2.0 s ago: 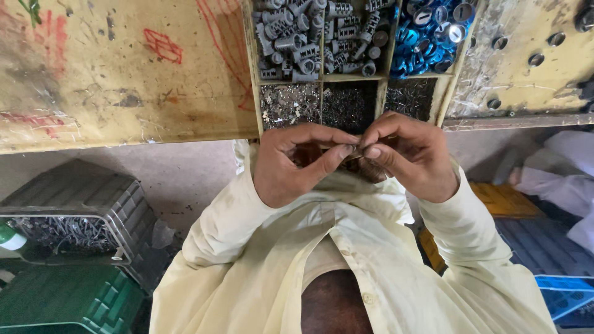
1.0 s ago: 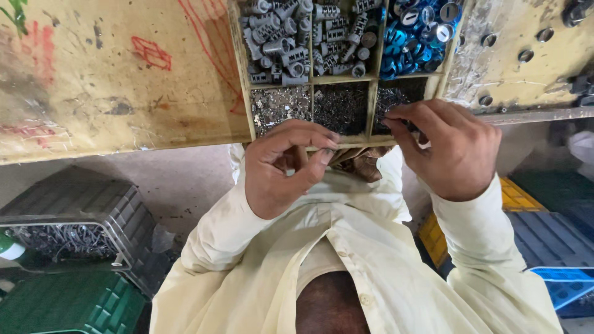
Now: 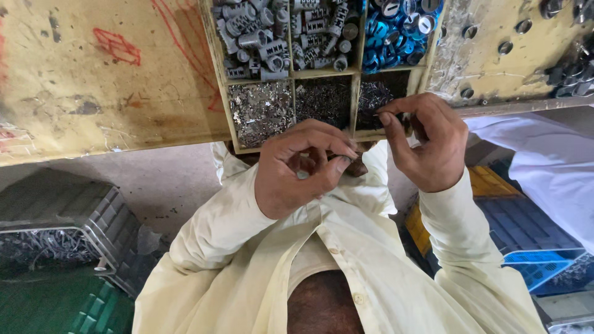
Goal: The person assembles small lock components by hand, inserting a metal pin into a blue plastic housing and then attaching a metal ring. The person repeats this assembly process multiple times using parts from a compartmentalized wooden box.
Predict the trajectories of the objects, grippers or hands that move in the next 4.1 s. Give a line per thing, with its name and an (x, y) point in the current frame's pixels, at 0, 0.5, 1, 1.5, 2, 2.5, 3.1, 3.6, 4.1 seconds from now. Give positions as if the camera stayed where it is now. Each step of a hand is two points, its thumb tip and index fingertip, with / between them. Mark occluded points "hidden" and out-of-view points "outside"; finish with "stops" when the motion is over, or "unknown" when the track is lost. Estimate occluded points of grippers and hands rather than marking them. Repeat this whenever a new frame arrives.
grey lock cylinder: hidden hidden hidden hidden hidden (343, 152) (324, 159) (353, 161) (342, 150)
small metal shutter piece: (352, 157) (361, 149) (350, 135) (339, 132) (297, 149) (324, 151) hidden hidden hidden
left hand: (339, 168)/(346, 158) (344, 157)/(354, 150) (334, 135)/(354, 133) (324, 139)/(336, 134) (286, 155)/(292, 146) (308, 165)/(305, 156) (321, 168)/(304, 156) (346, 180)/(349, 162) (336, 181)/(347, 159)
right hand: (388, 114)/(392, 110) (384, 133)/(394, 125) (357, 138)/(372, 134) (342, 141)/(358, 139) (333, 92)/(337, 82) (337, 148)/(350, 134) (336, 155)/(340, 153) (346, 153)/(365, 151) (425, 64)/(439, 58)

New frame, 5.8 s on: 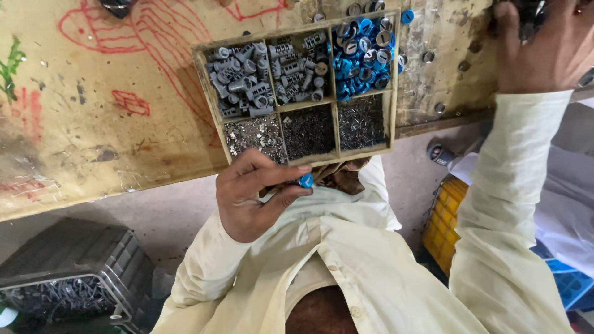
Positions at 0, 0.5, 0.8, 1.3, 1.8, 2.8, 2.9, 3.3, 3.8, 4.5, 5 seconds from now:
grey lock cylinder: (297, 181) (296, 177) (294, 175) (299, 173) (307, 174) (335, 176) (338, 176) hidden hidden hidden hidden
blue lock cap: (305, 181) (304, 177) (303, 174) (308, 172) (317, 172) (351, 175) (355, 175) hidden hidden hidden hidden
black-headed keys on a ring: hidden hidden hidden (429, 77) (345, 161) (324, 163) (353, 158) hidden hidden hidden hidden
bunch of black-headed keys: hidden (440, 62) (429, 60) (431, 63) (424, 71) stops
small metal shutter piece: hidden hidden hidden hidden hidden hidden hidden hidden (260, 160) (307, 164) (317, 168)
left hand: (306, 193)/(301, 171) (304, 188)/(300, 166) (302, 187)/(299, 165) (305, 183)/(304, 164) (312, 180)/(319, 162) (321, 188)/(330, 172) (317, 194)/(322, 171) (267, 161)/(261, 155) (256, 170)/(252, 156) (294, 172)/(297, 160) (303, 176)/(308, 164)

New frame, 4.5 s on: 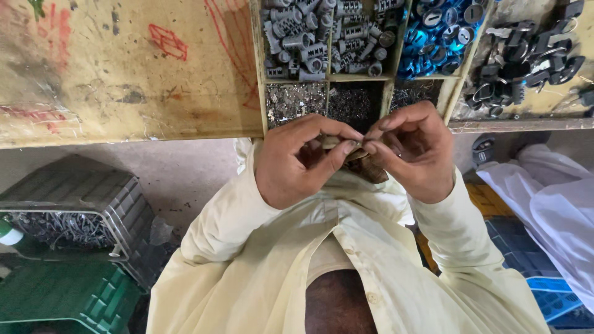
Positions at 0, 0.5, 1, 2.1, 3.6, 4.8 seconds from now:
grey lock cylinder: (375, 69) (375, 69) (375, 69) (375, 69) (369, 67) (353, 157)
small metal shutter piece: (358, 143) (364, 149) (360, 156) (387, 143) (338, 149) (345, 153)
left hand: (341, 149)/(347, 136) (348, 155)/(356, 143) (349, 160)/(357, 146) (373, 143)/(388, 141) (328, 154)/(332, 142) (347, 167)/(329, 151)
right hand: (368, 145)/(391, 120) (378, 157)/(387, 126) (372, 160)/(381, 133) (392, 150)/(410, 147) (385, 65)/(379, 52) (361, 156)/(363, 144)

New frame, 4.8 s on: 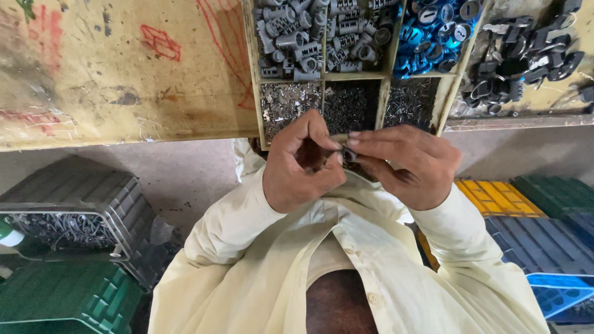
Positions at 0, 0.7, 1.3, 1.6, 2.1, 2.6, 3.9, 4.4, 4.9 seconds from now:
grey lock cylinder: (348, 155) (351, 156) (362, 159) (350, 146) (354, 162) (357, 178) (325, 180) hidden hidden
blue lock cap: hidden hidden (378, 147) (367, 146) (371, 164) (376, 183) hidden hidden hidden
left hand: (342, 165)/(324, 149) (344, 167)/(356, 144) (355, 168)/(369, 147) (344, 158)/(354, 136) (348, 169)/(356, 140) (365, 195)/(372, 169) (334, 191)/(334, 177) (304, 151)/(294, 137) (301, 142)/(292, 131)
right hand: (356, 153)/(357, 141) (360, 156)/(375, 158) (375, 152)/(395, 145) (374, 153)/(382, 137) (372, 159)/(363, 153) (432, 141)/(428, 125) (355, 186)/(349, 180) (366, 105)/(373, 91) (356, 131)/(353, 124)

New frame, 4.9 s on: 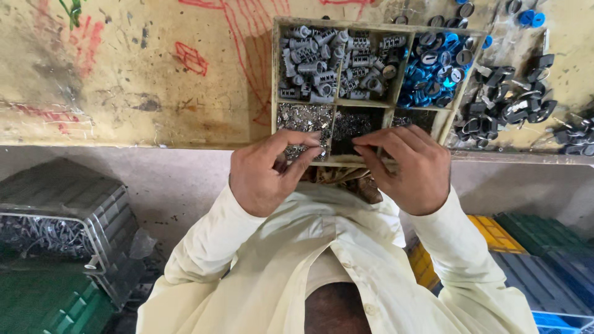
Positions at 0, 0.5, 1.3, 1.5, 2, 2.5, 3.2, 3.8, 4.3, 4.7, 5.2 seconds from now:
small metal shutter piece: hidden (324, 144) (331, 150) (311, 181) (370, 166) (362, 162) (364, 161) (384, 166) (385, 156) (374, 161) (338, 160)
left hand: (315, 154)/(308, 144) (314, 148)/(316, 138) (316, 154)/(315, 147) (326, 177)/(329, 168) (359, 170)/(371, 157) (354, 170)/(357, 154) (355, 171)/(359, 161) (371, 171)/(380, 165) (373, 156)/(383, 158) (363, 169)/(367, 160) (329, 164)/(332, 157)
right hand: (365, 149)/(364, 142) (365, 145)/(366, 137) (366, 154)/(371, 144) (371, 160)/(375, 150) (381, 171)/(379, 165) (373, 172)/(376, 159) (407, 145)/(413, 139) (413, 158)/(423, 151) (390, 160)/(405, 156) (375, 163)/(385, 165) (386, 98)/(384, 91)

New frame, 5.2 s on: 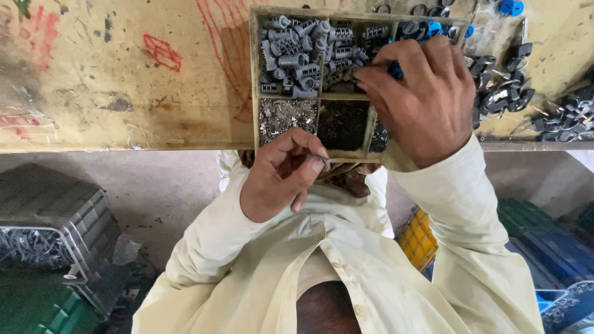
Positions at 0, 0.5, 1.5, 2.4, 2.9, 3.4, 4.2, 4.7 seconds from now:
grey lock cylinder: hidden (360, 167) (364, 192) (363, 169) (361, 157) (361, 164) (360, 175) (334, 190)
blue lock cap: hidden hidden hidden (367, 164) (371, 157) (362, 204) (371, 178) (346, 192)
black-headed keys on a ring: hidden hidden hidden hidden hidden hidden (435, 179) (356, 192)
small metal shutter piece: (324, 159) (351, 163) hidden hidden hidden hidden hidden hidden
left hand: (314, 162)/(318, 156) (339, 171)/(338, 162) (352, 202)/(367, 173) (354, 179)/(367, 161) (353, 170)/(361, 147) (354, 217)/(365, 204) (359, 185)/(372, 168) (342, 201)/(347, 182)
right hand: (370, 94)/(368, 86) (362, 167)/(371, 156) (354, 199)/(362, 196) (376, 173)/(383, 155) (374, 162)/(378, 152) (370, 205)/(376, 193) (443, 185)/(458, 159) (358, 198)/(365, 190)

